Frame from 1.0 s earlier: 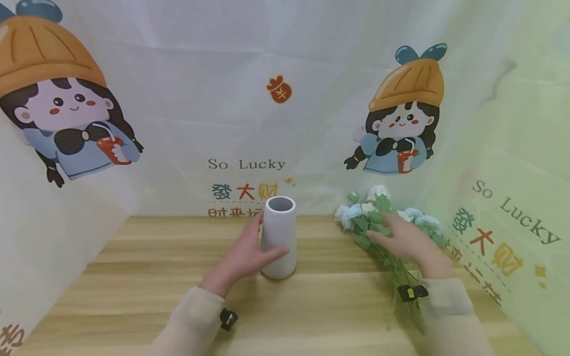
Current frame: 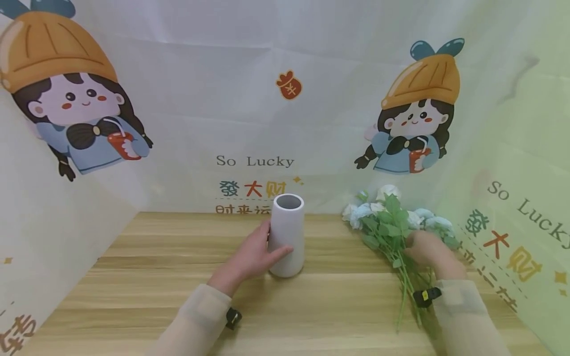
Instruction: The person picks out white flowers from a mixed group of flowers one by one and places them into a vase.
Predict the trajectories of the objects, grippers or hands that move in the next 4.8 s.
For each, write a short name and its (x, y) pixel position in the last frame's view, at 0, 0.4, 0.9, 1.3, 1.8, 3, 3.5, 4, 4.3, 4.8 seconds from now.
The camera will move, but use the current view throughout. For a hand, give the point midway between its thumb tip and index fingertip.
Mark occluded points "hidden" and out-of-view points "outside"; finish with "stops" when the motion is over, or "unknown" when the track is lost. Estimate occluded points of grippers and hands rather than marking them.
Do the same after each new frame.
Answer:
white rose with leafy stem: (395, 218) (397, 215) (398, 189) (397, 158) (380, 131) (377, 141) (320, 157) (293, 164) (274, 177) (272, 177)
right hand: (391, 242) (395, 244) (394, 227) (385, 201) (362, 182) (322, 175) (297, 191) (289, 197) stops

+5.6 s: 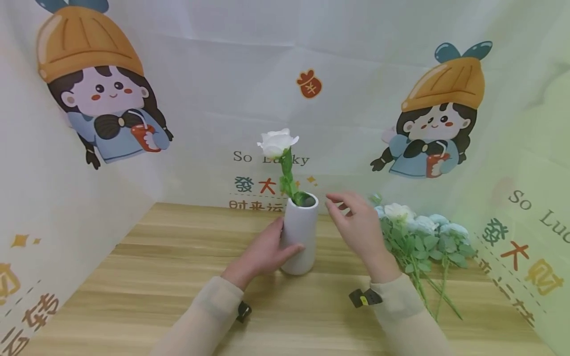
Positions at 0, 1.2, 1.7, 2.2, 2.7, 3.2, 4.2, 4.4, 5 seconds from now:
white rose with leafy stem: (403, 235) (403, 235) (403, 234) (402, 232) (405, 223) (406, 207) (405, 183) (405, 178) (398, 163)

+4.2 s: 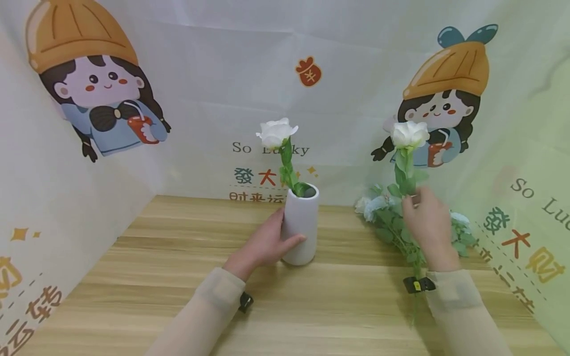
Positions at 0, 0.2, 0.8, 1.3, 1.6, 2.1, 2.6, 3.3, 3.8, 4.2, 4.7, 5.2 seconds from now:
white rose with leafy stem: (407, 173) (407, 168) (401, 153) (385, 142) (377, 138) (407, 140) (402, 145) (351, 158) (336, 164) (316, 166) (303, 168) (306, 166)
right hand: (395, 194) (392, 190) (384, 177) (366, 169) (358, 165) (371, 161) (357, 166) (326, 177) (314, 184) (306, 186) (302, 188) (298, 191)

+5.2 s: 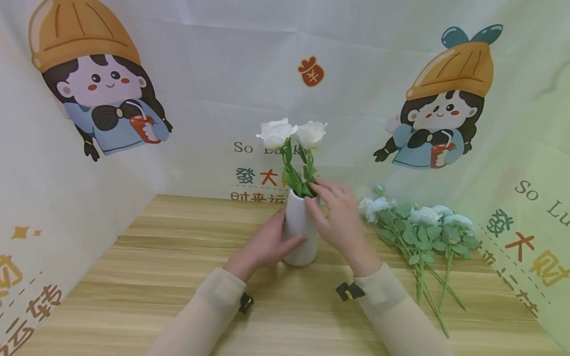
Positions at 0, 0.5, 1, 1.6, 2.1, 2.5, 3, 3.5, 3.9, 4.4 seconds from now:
bunch of pale blue flowers: (411, 235) (411, 235) (411, 235) (411, 235) (411, 235) (412, 231) (414, 230) (414, 225) (414, 215) hidden
right hand: (299, 191) (302, 191) (328, 194) (388, 215) unknown

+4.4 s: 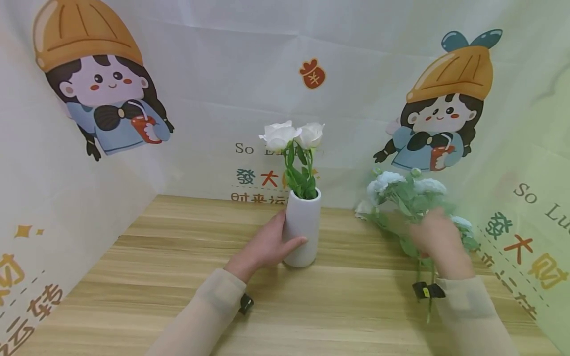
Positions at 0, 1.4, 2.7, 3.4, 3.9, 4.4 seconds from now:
white rose with leafy stem: hidden (390, 230) (390, 230) (393, 220) (395, 195) (389, 192)
small white rose with leafy stem: hidden (422, 240) (422, 240) (422, 240) (412, 240) (400, 239)

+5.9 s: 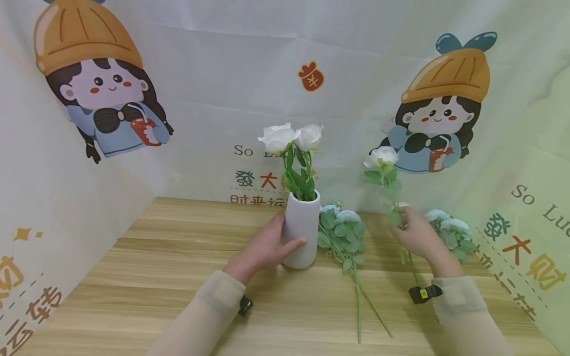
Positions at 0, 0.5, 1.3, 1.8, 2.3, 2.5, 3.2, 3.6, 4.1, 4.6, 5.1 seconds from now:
white rose with leafy stem: (390, 190) (383, 201) (372, 209) (371, 210) (379, 229) (380, 231) (369, 213) (381, 198) (376, 216) (386, 207) (380, 195)
small white rose with leafy stem: (402, 234) (394, 238) (394, 237) (391, 235) (389, 238) (389, 238) (393, 236) (391, 234) (386, 231) (388, 240) (388, 240)
right hand: (380, 214) (375, 218) (376, 214) (377, 213) (386, 241) (390, 249) (392, 241) (385, 222) (381, 228) (386, 236) (383, 222)

